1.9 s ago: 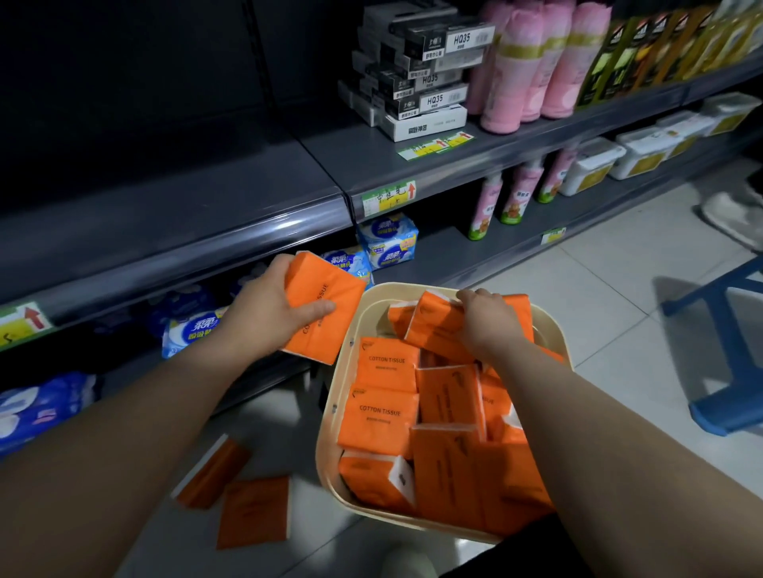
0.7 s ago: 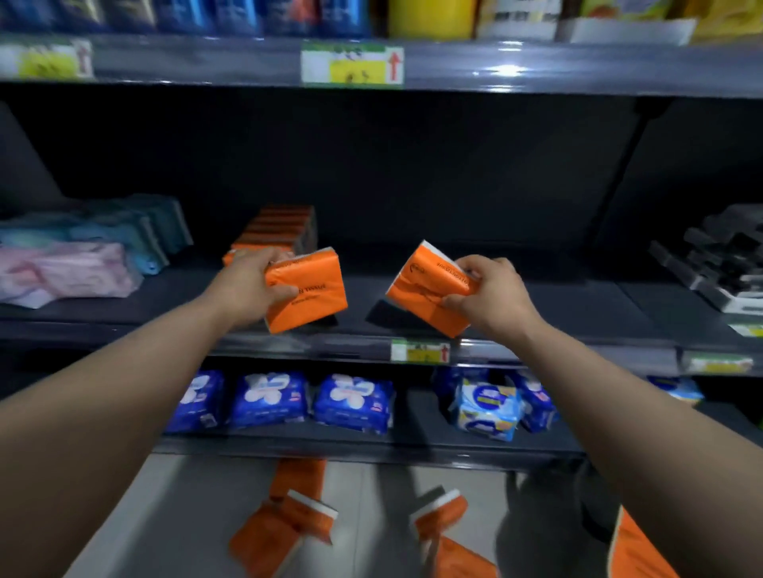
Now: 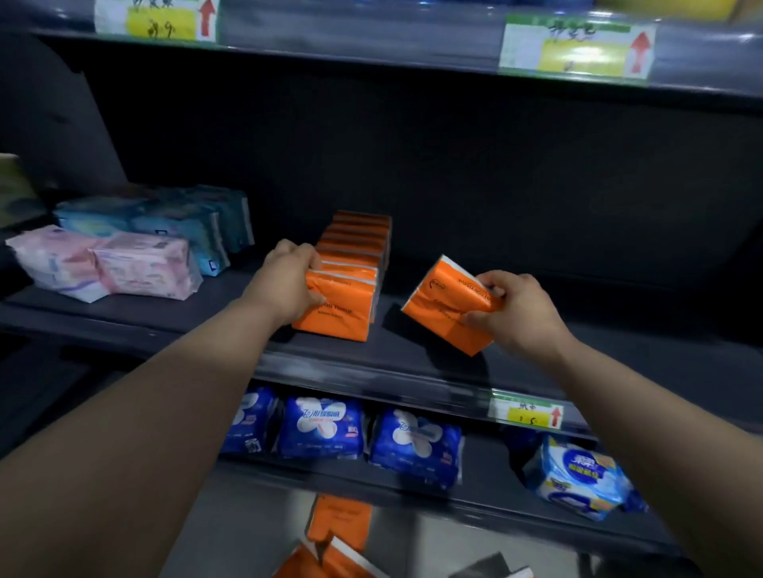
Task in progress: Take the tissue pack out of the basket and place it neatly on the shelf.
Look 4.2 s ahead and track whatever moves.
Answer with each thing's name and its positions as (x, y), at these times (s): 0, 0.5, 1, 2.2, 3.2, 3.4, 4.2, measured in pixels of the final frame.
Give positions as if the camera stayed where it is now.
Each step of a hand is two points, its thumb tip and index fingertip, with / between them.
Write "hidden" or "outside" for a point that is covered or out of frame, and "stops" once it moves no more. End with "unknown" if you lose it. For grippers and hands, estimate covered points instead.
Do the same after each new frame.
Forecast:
orange tissue pack: (337, 305) (333, 305) (324, 284) stops
orange tissue pack: (451, 305) (404, 317) (320, 321) (311, 303) stops
left hand: (323, 297)/(318, 269) (312, 296)/(308, 269) (260, 296)/(260, 279) (463, 334)/(459, 294) outside outside outside
right hand: (462, 311)/(467, 281) (416, 327)/(423, 292) (334, 321)/(340, 288) (591, 384)/(596, 331) outside outside outside

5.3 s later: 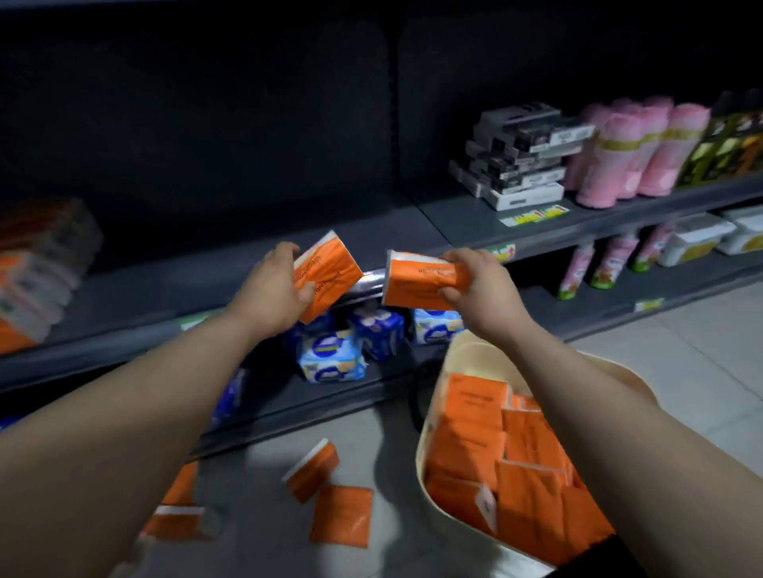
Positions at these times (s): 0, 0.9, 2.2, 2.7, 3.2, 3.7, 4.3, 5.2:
orange tissue pack: (325, 274) (137, 222) (139, 206) (132, 191) stops
orange tissue pack: (423, 281) (203, 209) (171, 208) (133, 217) (124, 207) stops
orange tissue pack: (475, 399) (475, 399) (475, 399) (475, 399) (475, 399) (475, 399) (475, 399) (484, 385)
orange tissue pack: (620, 408) (620, 408) (620, 408) (620, 408) (620, 408) (620, 408) (620, 408) (592, 393)
left hand: (310, 280)/(296, 247) (113, 218)/(114, 200) (98, 199)/(101, 181) (75, 210)/(62, 200) (102, 219)/(89, 193) (259, 242)/(247, 217) (466, 360)/(462, 331) (485, 386)/(488, 363)
right hand: (444, 295)/(441, 261) (220, 212)/(225, 185) (193, 208)/(192, 184) (156, 208)/(151, 183) (161, 205)/(166, 167) (345, 258)/(352, 215) (580, 364)/(584, 327) (610, 381)/(611, 362)

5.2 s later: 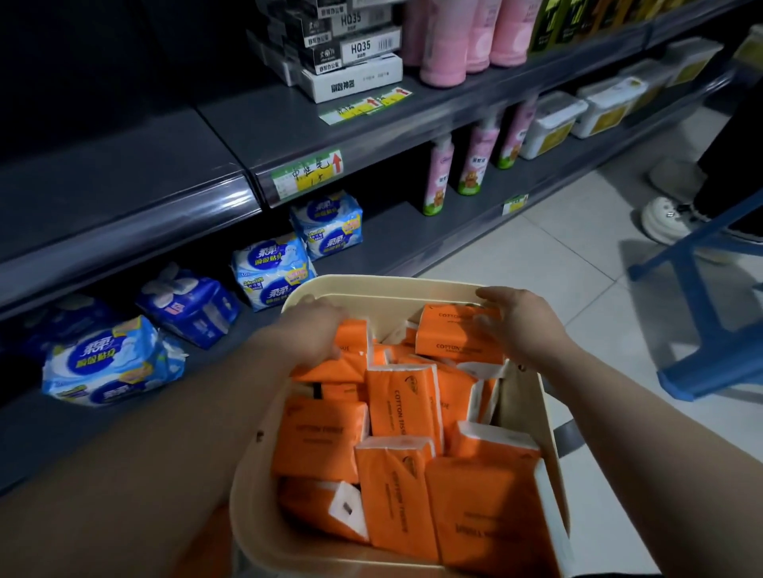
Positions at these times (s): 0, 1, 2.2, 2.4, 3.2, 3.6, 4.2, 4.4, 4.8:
orange tissue pack: (337, 353) (245, 289) outside outside outside stops
orange tissue pack: (459, 334) (399, 292) outside outside outside outside outside stops
left hand: (341, 351)/(345, 319) (252, 273)/(221, 230) outside outside outside outside outside outside outside
right hand: (477, 314)/(478, 288) (401, 292)/(429, 260) outside outside outside outside outside outside (1, 225)/outside

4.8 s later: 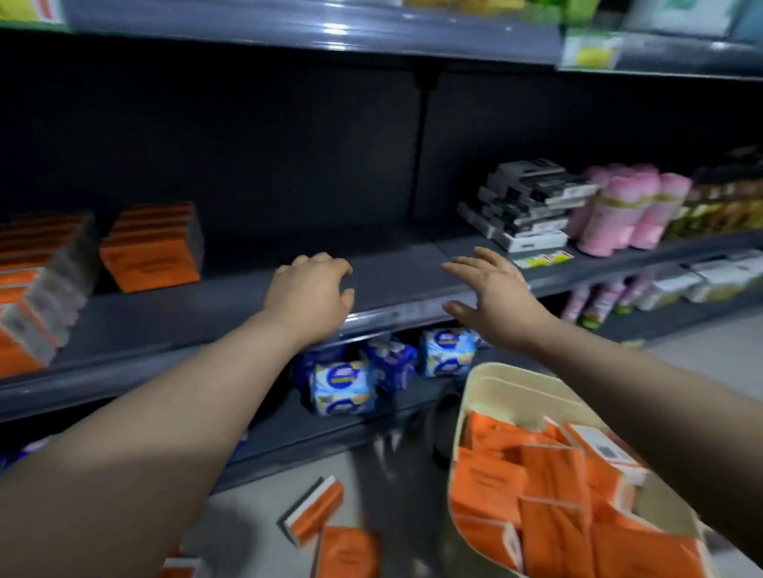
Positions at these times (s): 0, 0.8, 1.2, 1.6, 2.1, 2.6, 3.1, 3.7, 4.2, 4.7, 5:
orange tissue pack: (554, 473) (554, 473) (565, 482) (533, 403) (504, 398) (405, 338) (191, 285) (149, 270) (124, 252) stops
orange tissue pack: (606, 489) (606, 489) (606, 489) (606, 489) (583, 459) (515, 350) (328, 270) (253, 253) (213, 257) (128, 282) (134, 287)
left hand: (352, 286)/(350, 263) (555, 460)/(560, 412) (571, 483)/(566, 454) (528, 398)/(508, 386) (498, 389)/(476, 382) (398, 327)/(373, 309) (175, 288)/(170, 258) (140, 267)/(124, 244) (127, 260)/(109, 235) (42, 267)/(26, 264) (48, 268)/(41, 265)
right hand: (443, 303)/(440, 260) (630, 433)/(621, 402) (629, 438)/(618, 408) (610, 464)/(600, 437) (596, 451)/(582, 426) (528, 364)/(520, 331) (352, 283)/(340, 255) (279, 261)/(270, 239) (245, 262)/(227, 240) (166, 279)/(148, 256) (165, 273)/(148, 250)

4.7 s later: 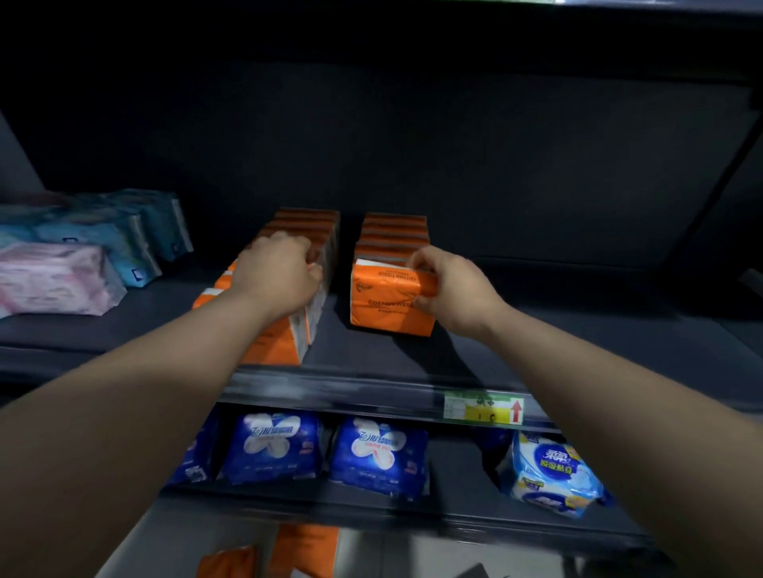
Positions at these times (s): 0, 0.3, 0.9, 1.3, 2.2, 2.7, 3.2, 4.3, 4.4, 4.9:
orange tissue pack: outside outside outside outside outside outside outside outside (724, 501) (444, 355)
orange tissue pack: outside outside outside outside outside outside outside outside outside (691, 417)
left hand: (317, 264)/(302, 258) (320, 266)/(312, 260) (347, 278)/(339, 265) (553, 350)/(532, 323) outside outside outside (744, 509)/(701, 459) (686, 482)/(653, 430) (422, 360)/(422, 313)
right hand: (417, 300)/(408, 272) (411, 292)/(399, 264) (438, 299)/(434, 252) (684, 411)/(664, 344) outside outside outside outside outside (713, 436)/(709, 420)

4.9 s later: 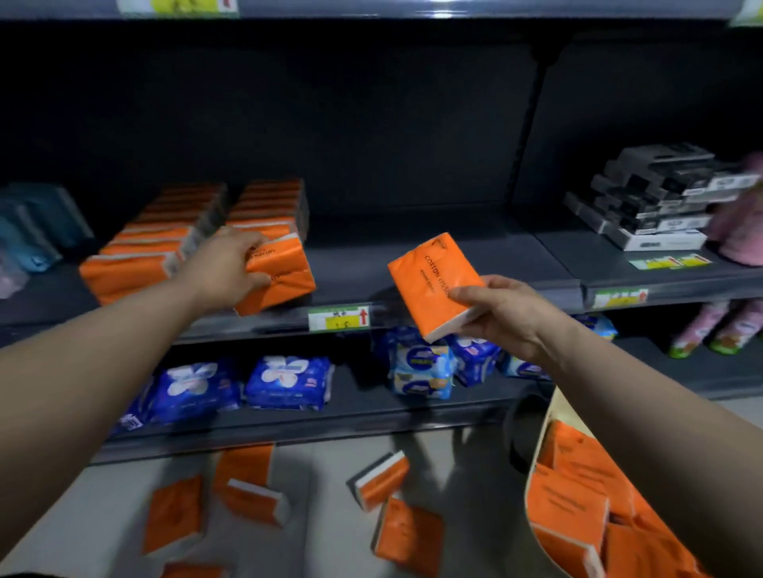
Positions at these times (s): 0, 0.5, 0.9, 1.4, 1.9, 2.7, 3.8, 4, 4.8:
orange tissue pack: (274, 273) (263, 259) (255, 259) (244, 261) (239, 240) (239, 240) hidden hidden hidden
orange tissue pack: (436, 286) (357, 241) (316, 255) (292, 261) (243, 270) (243, 276) hidden hidden hidden
orange tissue pack: (592, 469) (592, 469) (592, 469) (592, 469) (592, 469) (592, 469) (592, 469) (592, 469) (609, 453)
orange tissue pack: (709, 472) (709, 472) (709, 472) (709, 472) (709, 472) (709, 472) (709, 472) (709, 472) (684, 459)
left hand: (269, 283)/(268, 249) (246, 259)/(249, 232) (242, 259)/(231, 219) (239, 260)/(227, 235) (185, 249)/(188, 230) (197, 261)/(196, 237) (608, 418)/(603, 388) (610, 440)/(608, 409) (602, 456)/(593, 425)
right hand: (449, 296)/(455, 288) (376, 255)/(379, 235) (338, 269)/(332, 240) (313, 269)/(302, 241) (265, 270)/(266, 248) (276, 260)/(292, 217) (738, 462)/(729, 422) (716, 459)/(709, 423) (683, 465)/(671, 436)

